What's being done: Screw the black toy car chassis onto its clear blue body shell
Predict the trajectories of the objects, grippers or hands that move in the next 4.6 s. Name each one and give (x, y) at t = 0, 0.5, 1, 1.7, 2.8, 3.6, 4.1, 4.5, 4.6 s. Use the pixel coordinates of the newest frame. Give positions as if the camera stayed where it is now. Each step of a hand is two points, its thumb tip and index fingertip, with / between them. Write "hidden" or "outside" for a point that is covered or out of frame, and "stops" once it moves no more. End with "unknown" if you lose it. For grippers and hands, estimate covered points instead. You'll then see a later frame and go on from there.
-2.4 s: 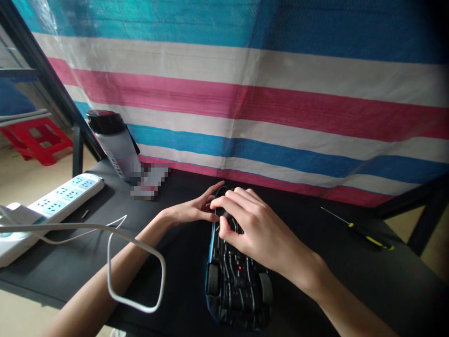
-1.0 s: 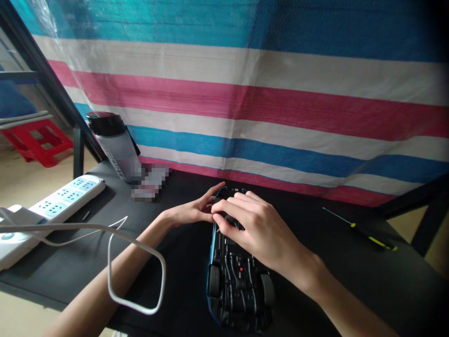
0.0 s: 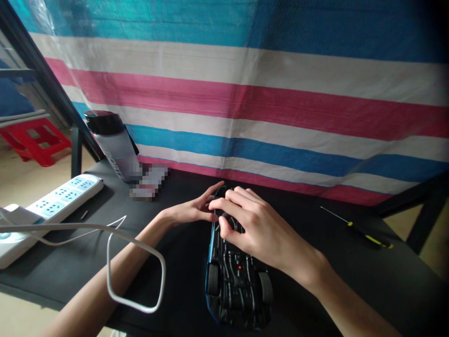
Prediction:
small black screwdriver: (231, 221) (231, 221) (230, 219) (231, 221) (234, 216) (226, 213) (223, 218) (221, 211) (224, 212)
right hand: (222, 219)/(215, 218) (222, 217)/(214, 214) (222, 216)/(214, 212) (221, 219)/(214, 213) (226, 219)/(219, 212) (218, 211)/(214, 208) (217, 216)/(217, 212) (217, 213)/(215, 209) (220, 216)/(215, 211)

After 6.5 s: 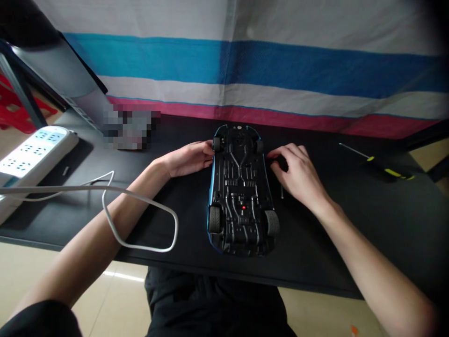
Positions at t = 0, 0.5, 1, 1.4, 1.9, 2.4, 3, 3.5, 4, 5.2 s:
black toy car chassis: (242, 190) (242, 190) (240, 196) (240, 197) (242, 198) (235, 211) (248, 194) (306, 190) (294, 191) (292, 193)
clear blue toy car body shell: (212, 191) (211, 190) (209, 194) (209, 195) (211, 194) (212, 198) (219, 199) (234, 188) (234, 188) (236, 185)
left hand: (214, 156)/(218, 150) (214, 157)/(223, 146) (213, 155)/(224, 141) (214, 153)/(225, 138) (213, 154)/(224, 135) (218, 165)/(229, 134) (220, 167)/(231, 135) (215, 163)/(226, 131) (214, 161)/(228, 130) (216, 159)/(228, 134)
right hand: (275, 162)/(268, 158) (276, 150)/(275, 159) (217, 138)/(231, 119) (212, 137)/(230, 116) (214, 132)/(231, 110) (212, 160)/(225, 119) (249, 162)/(251, 121) (334, 166)/(321, 153) (312, 172)/(299, 160) (300, 164)/(289, 158)

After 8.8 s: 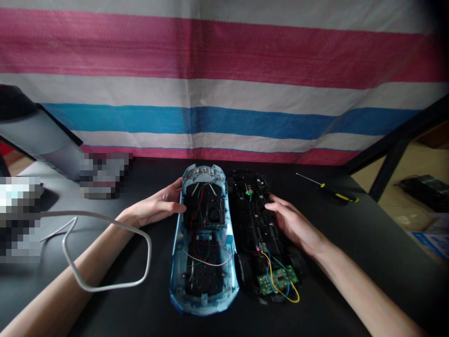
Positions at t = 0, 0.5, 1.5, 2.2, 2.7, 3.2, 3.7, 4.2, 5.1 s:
black toy car chassis: (262, 232) (263, 234) (261, 233) (262, 235) (265, 226) (275, 218) (282, 210) (284, 210) (273, 217)
right hand: (264, 205)/(258, 193) (265, 205)/(257, 194) (264, 205)/(257, 195) (263, 206)/(258, 196) (267, 200)/(258, 208) (280, 197)/(268, 197) (296, 196)/(272, 202) (297, 200)/(286, 201) (295, 189)/(252, 191)

